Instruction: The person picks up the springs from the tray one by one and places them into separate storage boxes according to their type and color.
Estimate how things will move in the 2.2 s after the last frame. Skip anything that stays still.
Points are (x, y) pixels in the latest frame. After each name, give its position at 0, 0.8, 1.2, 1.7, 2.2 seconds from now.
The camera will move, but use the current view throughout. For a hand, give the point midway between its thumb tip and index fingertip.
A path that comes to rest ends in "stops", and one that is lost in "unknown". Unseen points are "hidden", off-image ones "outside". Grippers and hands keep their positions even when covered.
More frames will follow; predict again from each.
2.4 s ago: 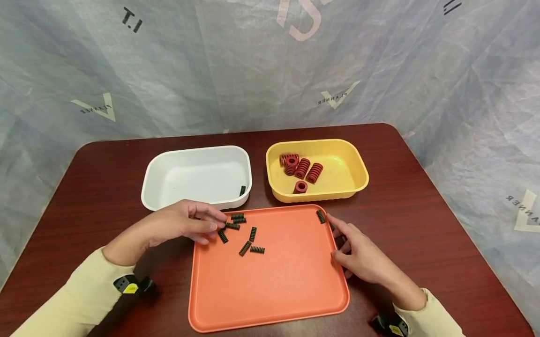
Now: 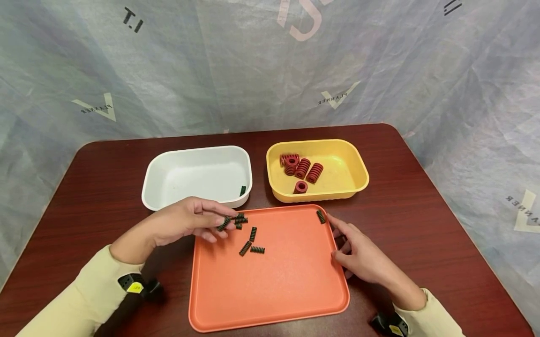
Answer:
small dark green spring: (224, 225) (211, 196) (207, 181) (207, 163) (209, 160)
left hand: (229, 220) (215, 191) (210, 176) (210, 159) (212, 157)

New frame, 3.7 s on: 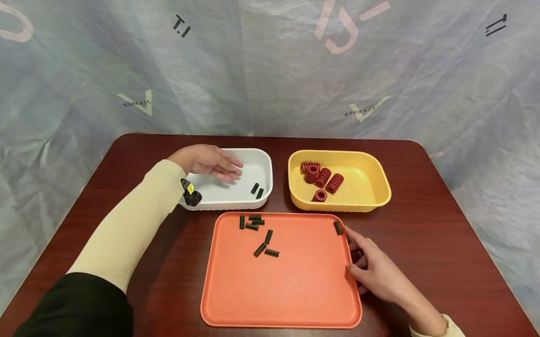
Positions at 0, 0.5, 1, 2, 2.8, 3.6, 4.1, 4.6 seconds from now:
small dark green spring: (260, 250) (260, 250) (260, 250) (263, 246) (263, 241) (251, 195) (241, 173) (237, 158)
left hand: (239, 168) (246, 169) (257, 197) (266, 246) (263, 244) (255, 190) (243, 169) (239, 154)

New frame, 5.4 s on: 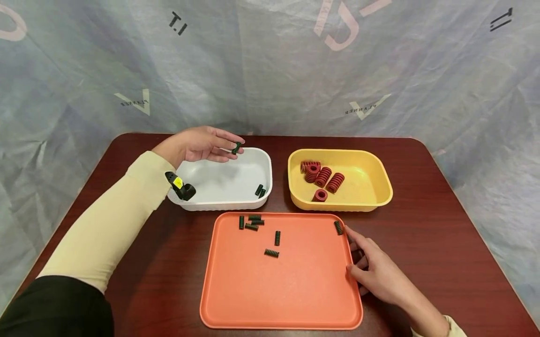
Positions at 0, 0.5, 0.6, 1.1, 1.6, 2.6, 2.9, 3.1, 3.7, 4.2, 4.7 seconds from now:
small dark green spring: (236, 148) (239, 162) (239, 166) (239, 173) (241, 174) (251, 179) stops
small dark green spring: (241, 223) (241, 223) (241, 223) (241, 223) (241, 223) (241, 223) (241, 223) (241, 223) (241, 223) (243, 228) (243, 240)
left hand: (239, 144) (242, 159) (242, 163) (242, 171) (242, 170) (244, 171) (244, 193) (245, 205) (245, 224) (245, 227) (244, 237)

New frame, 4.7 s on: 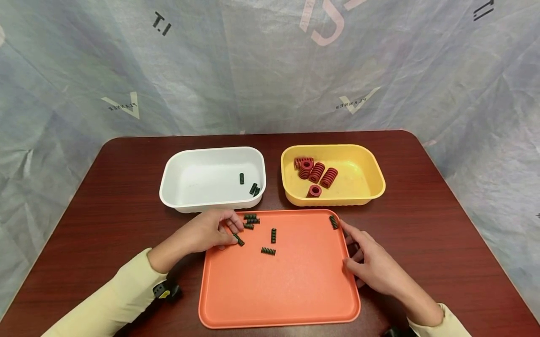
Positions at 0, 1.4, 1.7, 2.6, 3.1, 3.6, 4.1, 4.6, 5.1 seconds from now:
small dark green spring: (238, 240) (240, 223) (238, 216) (217, 171) (214, 164) (217, 163) (221, 168) (243, 181) (243, 181)
left hand: (239, 237) (244, 224) (245, 215) (223, 170) (219, 161) (223, 160) (225, 166) (225, 171) (230, 169)

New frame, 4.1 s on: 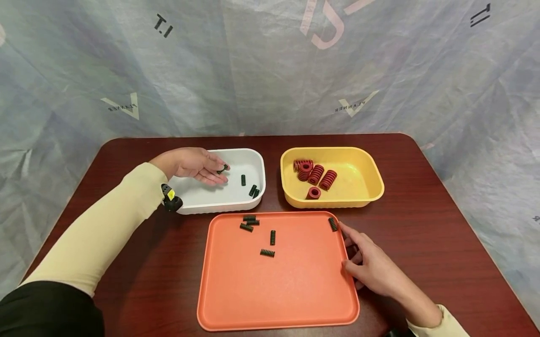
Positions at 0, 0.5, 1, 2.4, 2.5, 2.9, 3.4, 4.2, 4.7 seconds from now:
small dark green spring: (223, 169) (244, 182) stops
small dark green spring: (246, 227) (246, 227) (246, 227) (246, 227) (246, 227) (246, 227) (249, 230) (251, 240) (248, 236)
left hand: (225, 168) (225, 172) (230, 171) (243, 225) (242, 226) (243, 230) (248, 232) (251, 237) (253, 234)

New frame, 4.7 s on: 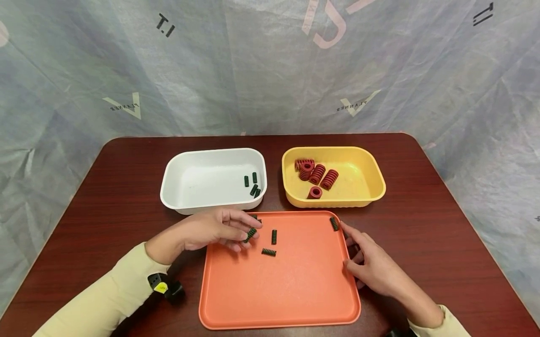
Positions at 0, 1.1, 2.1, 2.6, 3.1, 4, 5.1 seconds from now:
small dark green spring: (250, 235) (221, 165) (226, 155) (229, 169) (231, 175) (246, 183) (246, 183)
left hand: (255, 233) (223, 161) (228, 153) (232, 167) (234, 172) (233, 171) (239, 190)

